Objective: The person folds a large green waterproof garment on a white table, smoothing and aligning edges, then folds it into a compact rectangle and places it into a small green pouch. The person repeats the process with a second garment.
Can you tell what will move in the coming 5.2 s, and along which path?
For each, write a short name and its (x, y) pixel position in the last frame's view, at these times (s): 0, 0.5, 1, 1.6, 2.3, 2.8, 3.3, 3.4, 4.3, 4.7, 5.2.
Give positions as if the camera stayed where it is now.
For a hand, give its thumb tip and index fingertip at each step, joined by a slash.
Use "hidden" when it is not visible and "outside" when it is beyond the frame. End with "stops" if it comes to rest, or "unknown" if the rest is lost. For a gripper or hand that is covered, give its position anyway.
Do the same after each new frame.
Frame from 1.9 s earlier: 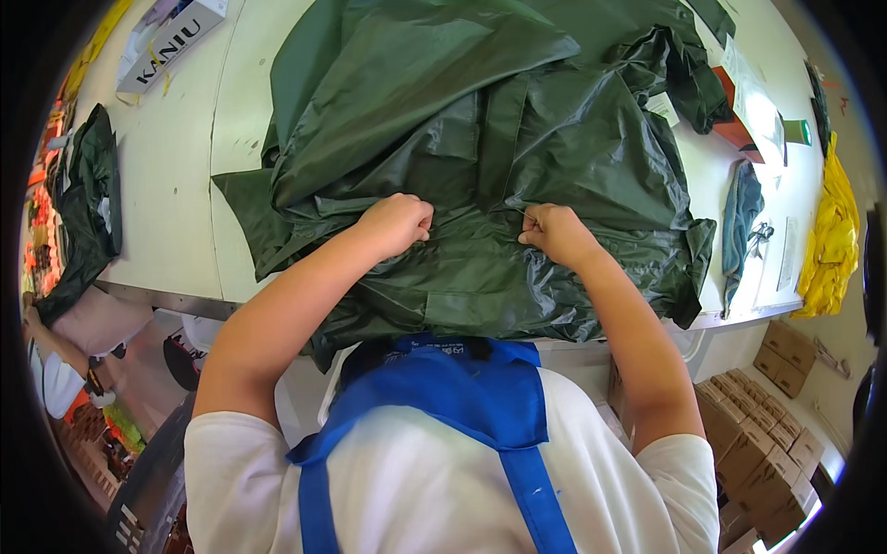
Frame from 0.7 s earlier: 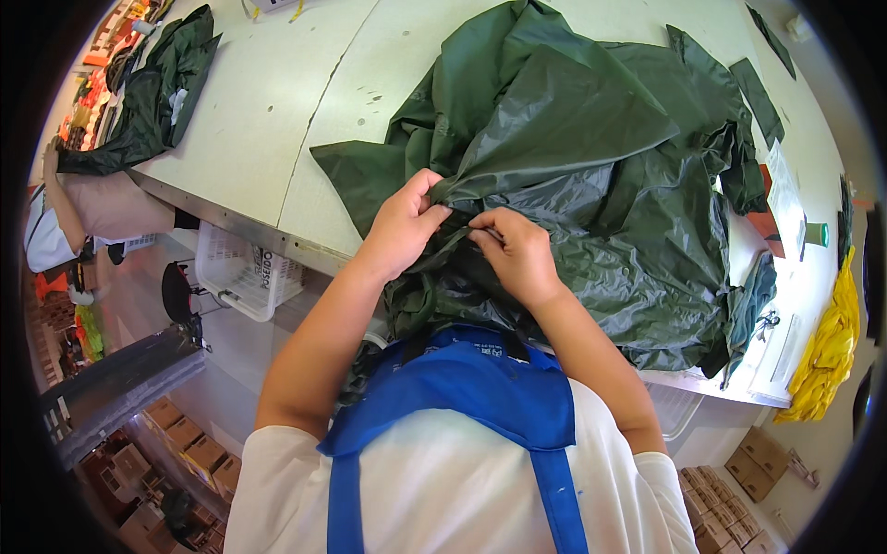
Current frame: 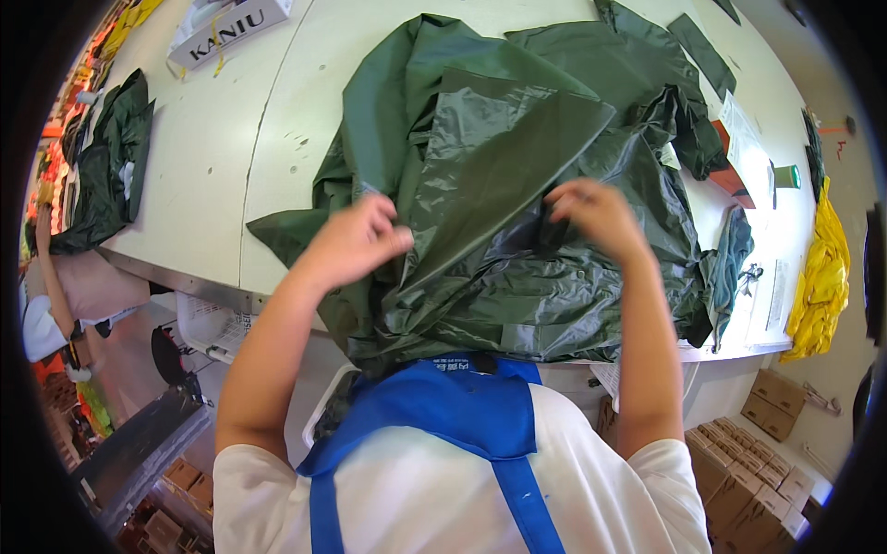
large green waterproof raincoat: (492, 222) (498, 199) (483, 198) (505, 234) (530, 211) (528, 233) (554, 260) (556, 267) (510, 218) (480, 205) (445, 189)
small metal thread snips: hidden hidden hidden hidden hidden hidden (678, 210) (664, 203) (654, 161) hidden hidden
left hand: (408, 244)/(391, 219) (373, 120)/(366, 108) (389, 197)/(379, 146) (410, 296)/(424, 294) (441, 187)/(402, 75) (460, 316)/(490, 299) (578, 232)/(577, 143) (618, 240)/(617, 156) outside (322, 145)/(282, 97) (165, 98)/(181, 82)
right hand: (560, 207)/(553, 200) (639, 102)/(652, 99) (524, 103)/(519, 100) (618, 196)/(619, 209) (434, 257)/(423, 218) (663, 169)/(671, 158) (646, 215)/(656, 186) (626, 225)/(632, 186) (635, 151)/(653, 152) (638, 152)/(654, 149) (800, 192)/(795, 187)

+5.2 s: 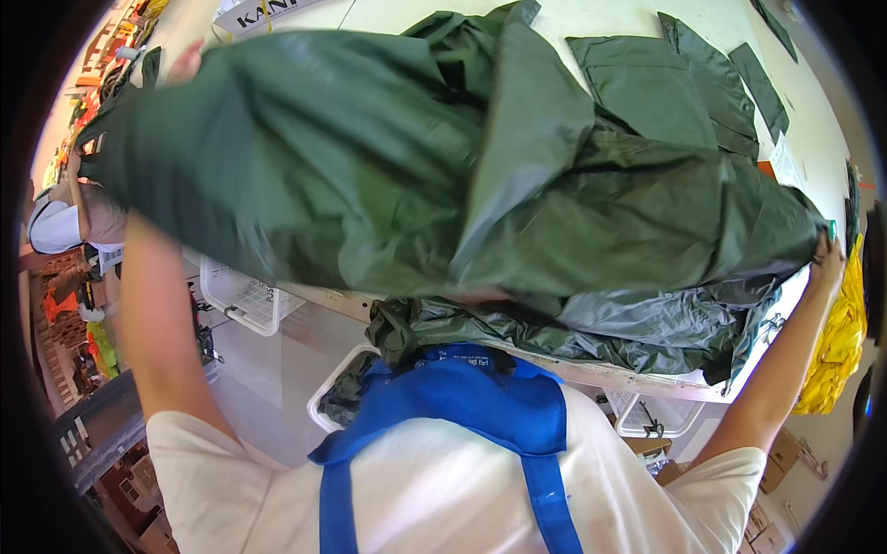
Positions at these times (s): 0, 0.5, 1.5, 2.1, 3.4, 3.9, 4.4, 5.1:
large green waterproof raincoat: (485, 194) (599, 159) (557, 138) (557, 171) hidden (569, 75) (591, 131) (537, 174)
left hand: (204, 72)/(222, 55) (340, 113)/(299, 65) outside (332, 126)/(317, 122) unknown
right hand: (835, 247)/(831, 241) (655, 329)/(689, 338) (820, 357)/(829, 348) (712, 345)/(704, 335) unknown

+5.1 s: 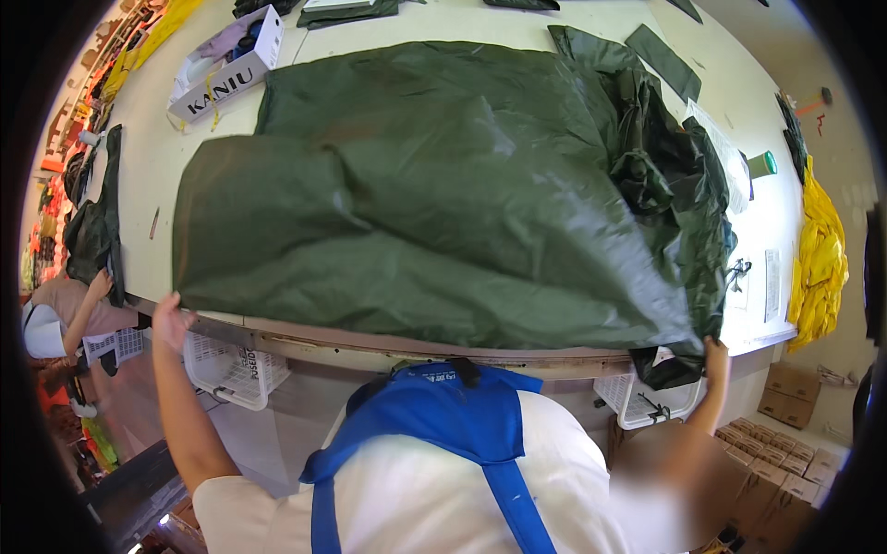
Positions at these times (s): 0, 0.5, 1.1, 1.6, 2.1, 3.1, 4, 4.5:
large green waterproof raincoat: (457, 201) (461, 204) (453, 187) (454, 173) (507, 173) (486, 210) (504, 228) (491, 228)
left hand: (172, 294)/(176, 287) (312, 280)/(289, 251) (306, 289)/(277, 261) (353, 123)/(339, 100) (349, 187)/(345, 156) (408, 329)/(430, 297) (555, 376)/(573, 364) (381, 314)/(381, 292)
right hand: (712, 334)/(713, 335) (613, 214)/(635, 193) (603, 113)/(612, 98) (604, 94)/(611, 84) (658, 213)/(675, 204) (639, 395)/(620, 402) (656, 296)/(657, 271) (664, 242)/(664, 235)

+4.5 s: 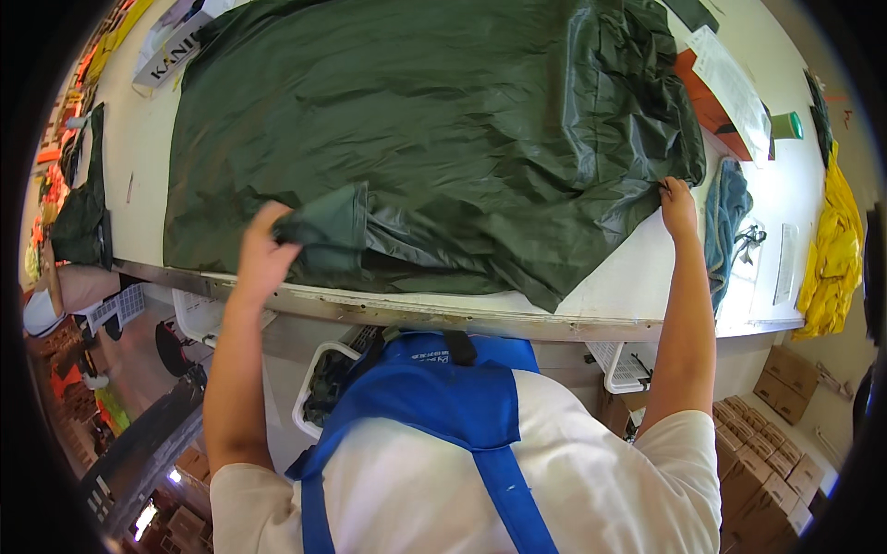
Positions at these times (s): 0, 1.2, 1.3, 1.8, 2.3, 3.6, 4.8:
large green waterproof raincoat: (430, 152) (315, 169) (315, 174) (298, 176) (305, 181) (284, 169) (296, 175)
small metal thread snips: hidden (482, 141) (486, 140) (463, 160) (412, 202) hidden (408, 214)
left hand: (300, 251)/(299, 228) (339, 194)/(331, 138) (373, 239)/(368, 204) (387, 194)/(382, 186) (350, 242)/(391, 247) (295, 164)/(323, 148) (329, 174)/(362, 167)
right hand: (663, 188)/(663, 180) (477, 139)/(480, 154) (482, 133)/(483, 154) (440, 164)/(447, 172) (378, 210)/(402, 164) (444, 302)/(450, 271) (406, 232)/(429, 202)

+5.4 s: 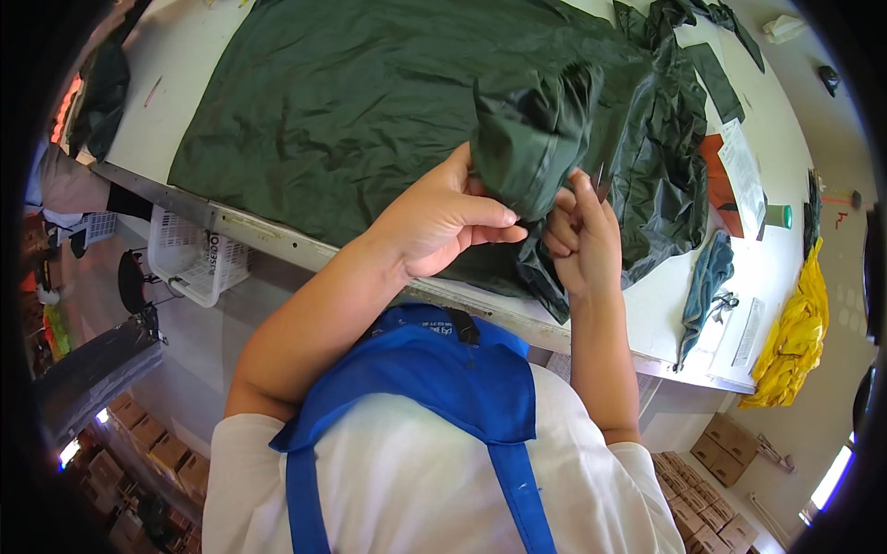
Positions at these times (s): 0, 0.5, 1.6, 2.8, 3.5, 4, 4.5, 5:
large green waterproof raincoat: (443, 132) (442, 137) (439, 126) (464, 113) (442, 112) (469, 138) (465, 134) (444, 131)
small metal thread snips: (600, 186) (607, 183) (569, 202) (660, 303) stops
left hand: (513, 206)/(517, 162) (305, 320)/(323, 305) (500, 198)/(522, 210) (484, 217)/(497, 196) (460, 222)/(462, 176) (329, 226)/(340, 185) (293, 155)/(293, 163) (317, 143)/(319, 153)
right hand: (582, 180)/(568, 171) (575, 172)/(577, 152) (555, 218)/(577, 200) (516, 228)/(503, 204) (502, 227)/(527, 219) (647, 237)/(656, 213) (628, 225)/(656, 220) (529, 264)/(547, 227)

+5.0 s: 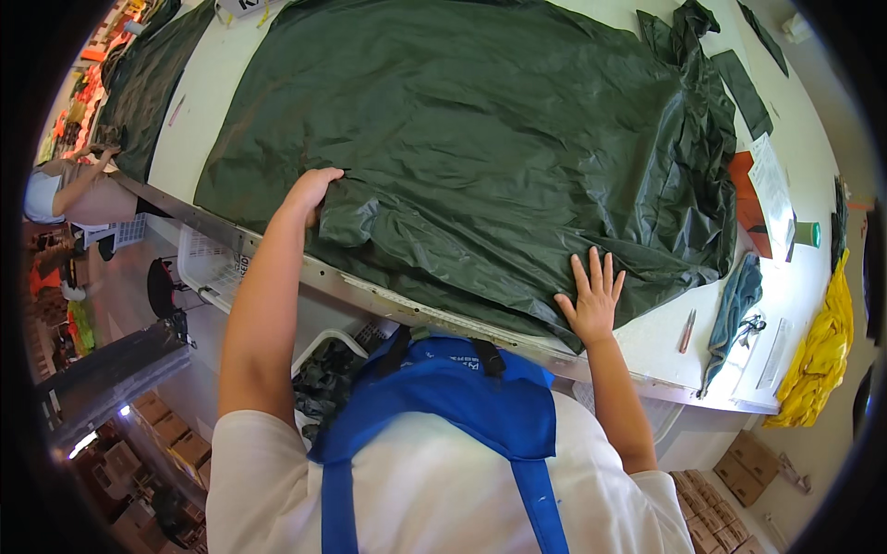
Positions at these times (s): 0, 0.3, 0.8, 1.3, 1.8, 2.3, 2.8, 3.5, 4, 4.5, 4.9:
large green waterproof raincoat: (471, 159) (464, 162) (462, 162) (456, 161) (441, 167) (447, 185) (486, 168) (479, 183) (411, 176) (410, 162) (472, 164)
left hand: (343, 170)/(346, 178) (359, 185)/(338, 182) (342, 161)/(356, 162) (338, 229)/(333, 212) (264, 217)/(258, 219) (212, 233)/(214, 231) (460, 191)/(469, 147) (464, 225)/(453, 214) (255, 97)/(230, 94) (272, 73)/(264, 60) (339, 71)/(342, 43)
right hand: (556, 295)/(575, 258) (555, 302)/(564, 266) (557, 305)/(566, 269) (587, 266)/(610, 245) (601, 348)/(592, 325) (627, 359)/(632, 343) (664, 229)/(679, 218) (655, 265)/(664, 253) (551, 242)/(554, 213) (551, 249)/(555, 220) (508, 221)/(520, 188)

